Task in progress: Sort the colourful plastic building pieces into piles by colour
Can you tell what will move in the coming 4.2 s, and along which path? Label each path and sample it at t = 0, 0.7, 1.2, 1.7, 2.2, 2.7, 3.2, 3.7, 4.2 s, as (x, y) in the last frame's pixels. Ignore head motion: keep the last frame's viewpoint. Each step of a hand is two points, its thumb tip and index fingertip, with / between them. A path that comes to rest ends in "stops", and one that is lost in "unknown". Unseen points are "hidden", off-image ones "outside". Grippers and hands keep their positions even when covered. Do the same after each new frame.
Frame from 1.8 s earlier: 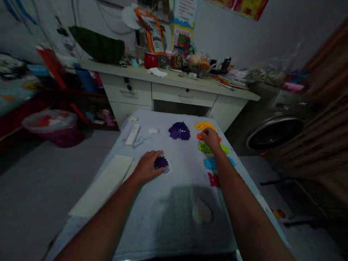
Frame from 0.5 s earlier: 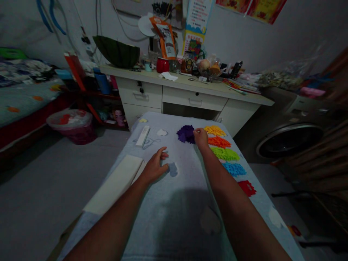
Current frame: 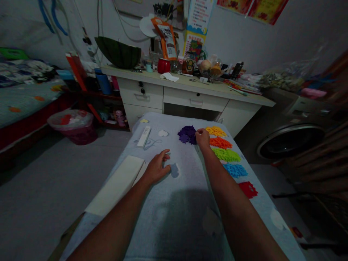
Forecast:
bunch of red building pieces: (248, 190) (248, 190) (248, 190) (248, 190) (237, 191) (234, 194) (218, 185) (192, 172) (186, 170)
bunch of blue building pieces: (235, 170) (235, 170) (235, 170) (235, 170) (235, 170) (235, 170) (235, 170) (235, 170) (225, 170)
left hand: (168, 167)/(169, 152) (170, 169)/(173, 159) (172, 170)/(175, 161) (173, 171)/(176, 163) (215, 206)/(218, 185) (230, 207)/(227, 183) (210, 186)/(211, 168) (179, 164)/(173, 150) (205, 182)/(208, 169)
right hand: (197, 133)/(196, 132) (180, 169)/(180, 165) (181, 169)/(180, 165) (193, 176)/(189, 170) (249, 180)/(249, 178) (231, 184)/(230, 181) (210, 170)/(206, 169) (220, 159)/(219, 154) (232, 165)/(238, 163)

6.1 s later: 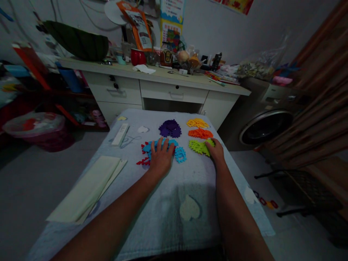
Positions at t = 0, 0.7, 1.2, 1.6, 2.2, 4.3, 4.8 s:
bunch of blue building pieces: (164, 150) (169, 161) stops
bunch of green building pieces: (200, 147) (194, 145) (168, 149) (167, 150) (165, 151) (143, 137) (143, 137)
bunch of orange building pieces: (200, 134) (200, 134) (200, 134) (197, 134) (187, 141) (188, 144) (188, 144)
bunch of purple building pieces: (170, 128) (170, 128) (170, 128) (170, 128) (170, 128) hidden (166, 134)
left hand: (170, 154)/(175, 146) (195, 154)/(192, 137) (155, 152)/(157, 132) (165, 160)/(160, 144) (164, 159)/(160, 143) (155, 149)/(151, 140) (149, 147)/(151, 139)

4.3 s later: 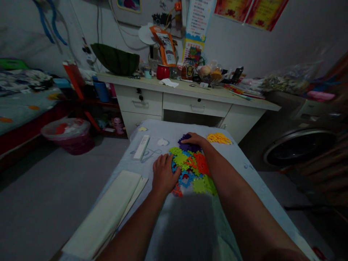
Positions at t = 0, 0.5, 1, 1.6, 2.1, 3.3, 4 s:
bunch of purple building pieces: hidden (189, 150) (190, 160) (191, 153) (189, 159) (190, 161) (189, 178)

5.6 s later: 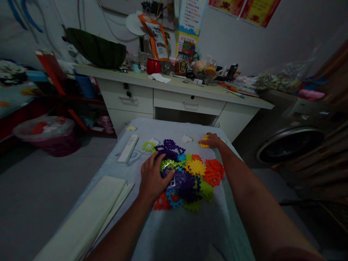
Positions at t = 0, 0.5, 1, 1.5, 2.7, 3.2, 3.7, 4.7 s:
bunch of yellow building pieces: hidden (202, 142) (174, 166) (174, 170) (191, 167) stops
left hand: (171, 169)/(165, 155) (171, 168)/(165, 155) (162, 164)/(161, 156) (169, 174)/(164, 162) (190, 168)/(190, 159) (178, 160)/(171, 157) (189, 155)/(183, 148) (189, 162)/(186, 154)

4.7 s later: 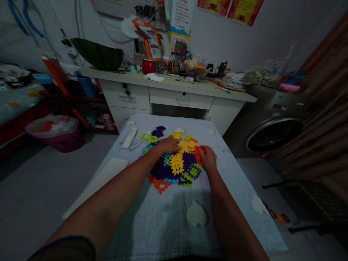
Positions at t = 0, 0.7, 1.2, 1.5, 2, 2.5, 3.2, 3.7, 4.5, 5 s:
bunch of orange building pieces: (199, 154) (192, 148) hidden hidden hidden hidden hidden hidden hidden hidden
bunch of mixed-colour building pieces: hidden (175, 161) (181, 149) (172, 145) (172, 146) (176, 142) (174, 151) (176, 150) (172, 160) (173, 148)
left hand: (180, 147)/(178, 142) (172, 183)/(169, 153) (177, 160)/(178, 139) (165, 147)/(160, 130) (170, 150)/(160, 135) (179, 147)/(175, 133) (177, 133)/(169, 127) (175, 147)/(178, 143) (164, 174)/(159, 146) (170, 156)/(173, 136)
right hand: (200, 150)/(200, 147) (189, 151)/(194, 143) unknown

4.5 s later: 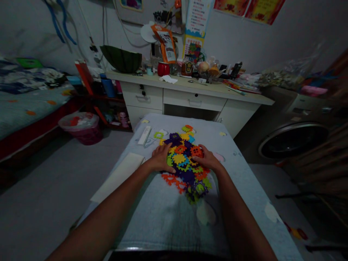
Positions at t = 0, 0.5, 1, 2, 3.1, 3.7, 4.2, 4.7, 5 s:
bunch of mixed-colour building pieces: (183, 159) (185, 148) (184, 165) (186, 149) (181, 152) (181, 151) (180, 148) stops
left hand: (174, 172)/(171, 144) (182, 155)/(185, 136) (170, 183)/(169, 150) (184, 152)/(180, 137) (180, 188)/(177, 156) (174, 153)/(166, 140) (174, 142)/(171, 136) (171, 140)/(167, 135) (175, 140)/(175, 137)
right hand: (193, 158)/(197, 146) (188, 150)/(190, 135) (198, 190)/(200, 157) (193, 154)/(193, 145) (189, 156)/(189, 145) (201, 183)/(199, 164) (189, 150)/(190, 140) (187, 148)/(192, 137) (189, 143)/(189, 135)

